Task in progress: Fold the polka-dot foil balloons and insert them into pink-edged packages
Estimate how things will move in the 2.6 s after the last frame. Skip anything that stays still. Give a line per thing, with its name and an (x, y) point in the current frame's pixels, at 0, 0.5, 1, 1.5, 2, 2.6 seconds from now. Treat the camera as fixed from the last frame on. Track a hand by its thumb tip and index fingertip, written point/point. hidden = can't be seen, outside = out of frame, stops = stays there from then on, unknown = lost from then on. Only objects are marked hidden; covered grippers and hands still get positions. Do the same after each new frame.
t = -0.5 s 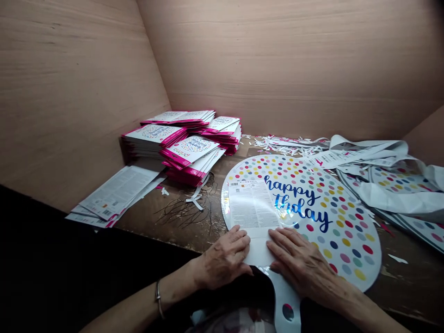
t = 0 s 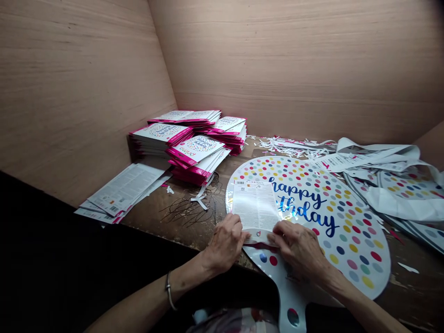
pink-edged balloon package: (255, 211) (257, 213) (255, 215) (255, 212) (249, 233) (253, 243)
left hand: (245, 230)/(243, 236) (253, 242)/(254, 232) (257, 258)/(254, 261) (253, 245)/(250, 235) (255, 271)/(252, 260) (288, 201)/(291, 208)
right hand: (273, 232)/(276, 238) (271, 244)/(267, 240) (271, 252)/(269, 259) (266, 248)/(259, 247) (297, 269)/(270, 251) (296, 205)/(292, 215)

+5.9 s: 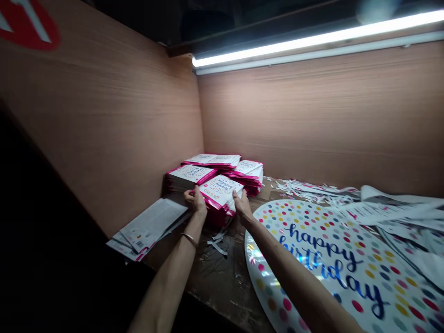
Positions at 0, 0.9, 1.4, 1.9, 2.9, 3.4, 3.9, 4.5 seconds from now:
polka-dot foil balloon: (326, 264) (348, 275) (353, 270) (347, 260) (377, 147) (354, 254) (345, 283) (293, 265)
left hand: (192, 185)/(192, 187) (326, 314)/(332, 300) (284, 270)/(290, 277) (278, 238)/(277, 247) (288, 128)/(287, 126) (261, 214)/(262, 216) outside/(347, 331) (328, 315)/(325, 315)
right hand: (231, 191)/(232, 187) outside outside/(362, 298) (443, 332)/(425, 332) outside outside (394, 256)/(366, 245) (261, 226)/(263, 224)

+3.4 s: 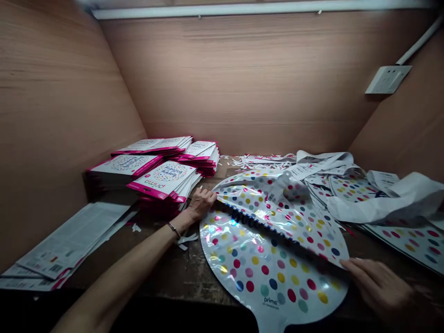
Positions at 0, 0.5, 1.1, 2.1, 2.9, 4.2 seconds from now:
polka-dot foil balloon: (277, 213) (270, 237) (247, 234) (244, 232) (254, 247) (241, 225)
left hand: (212, 197)/(214, 198) (276, 289)/(276, 272) (262, 267)/(262, 267) (208, 205)/(212, 211) (250, 298)/(247, 245) (214, 230)/(219, 230)
right hand: (359, 280)/(337, 268) (298, 208)/(283, 204) (214, 208)/(217, 205) (285, 292)/(261, 288) (243, 222)/(234, 216) (243, 249)/(230, 240)

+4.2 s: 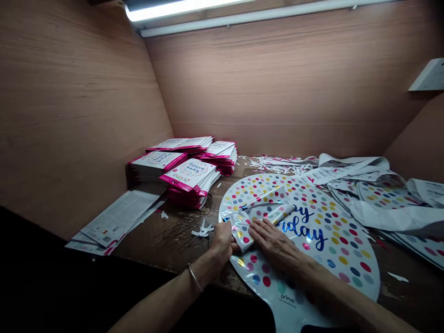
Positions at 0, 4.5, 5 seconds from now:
pink-edged balloon package: (120, 216) (229, 204) (272, 236)
left hand: (233, 222)/(238, 223) (179, 216)/(191, 216) (283, 271)/(277, 253)

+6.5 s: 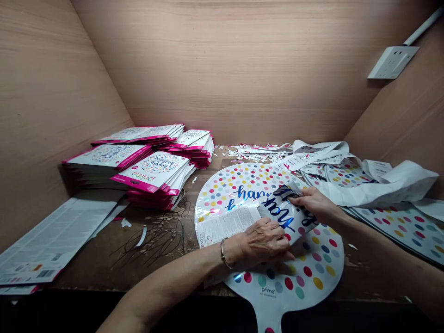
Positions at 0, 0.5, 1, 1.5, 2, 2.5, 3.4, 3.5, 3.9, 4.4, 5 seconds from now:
polka-dot foil balloon: (288, 215) (295, 228) (277, 219) (270, 230) hidden hidden hidden hidden hidden hidden hidden
pink-edged balloon package: (232, 231) (237, 229) (236, 229) (240, 237) (244, 247) (239, 240) (235, 232) (236, 231) (235, 230) (241, 236) (228, 237)
left hand: (297, 264)/(280, 247) (291, 264)/(279, 253) (292, 266)/(284, 259) (234, 239)/(233, 218) (232, 247)/(236, 222) (228, 237)/(232, 217) (257, 260)/(260, 247) (256, 258)/(258, 249) (249, 261)/(260, 251) (255, 262)/(256, 256) (233, 312)/(227, 268)
right hand: (288, 201)/(292, 204) (301, 215)/(296, 198) (271, 250)/(261, 230) (270, 251)/(262, 247) unknown

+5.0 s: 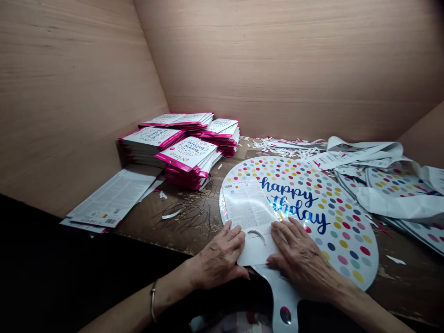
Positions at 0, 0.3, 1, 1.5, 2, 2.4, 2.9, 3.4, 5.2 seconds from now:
pink-edged balloon package: (251, 220) (251, 219) (248, 219) (248, 212) (236, 223) (233, 222) (270, 227) (258, 207) (222, 121)
left hand: (252, 283)/(248, 246) (240, 261)/(243, 243) (239, 258)/(240, 246) (235, 243)/(236, 247) (237, 270)/(242, 250) (254, 254)/(250, 253) (266, 219)/(254, 233) (250, 173)/(247, 184) (236, 110)/(237, 113)
right hand: (270, 255)/(270, 236) (271, 259)/(267, 252) (259, 279)/(259, 276) (267, 237)/(268, 245) (256, 258)/(249, 250) (286, 247)/(262, 238) (299, 221)/(298, 234) (305, 202)/(299, 207) unknown

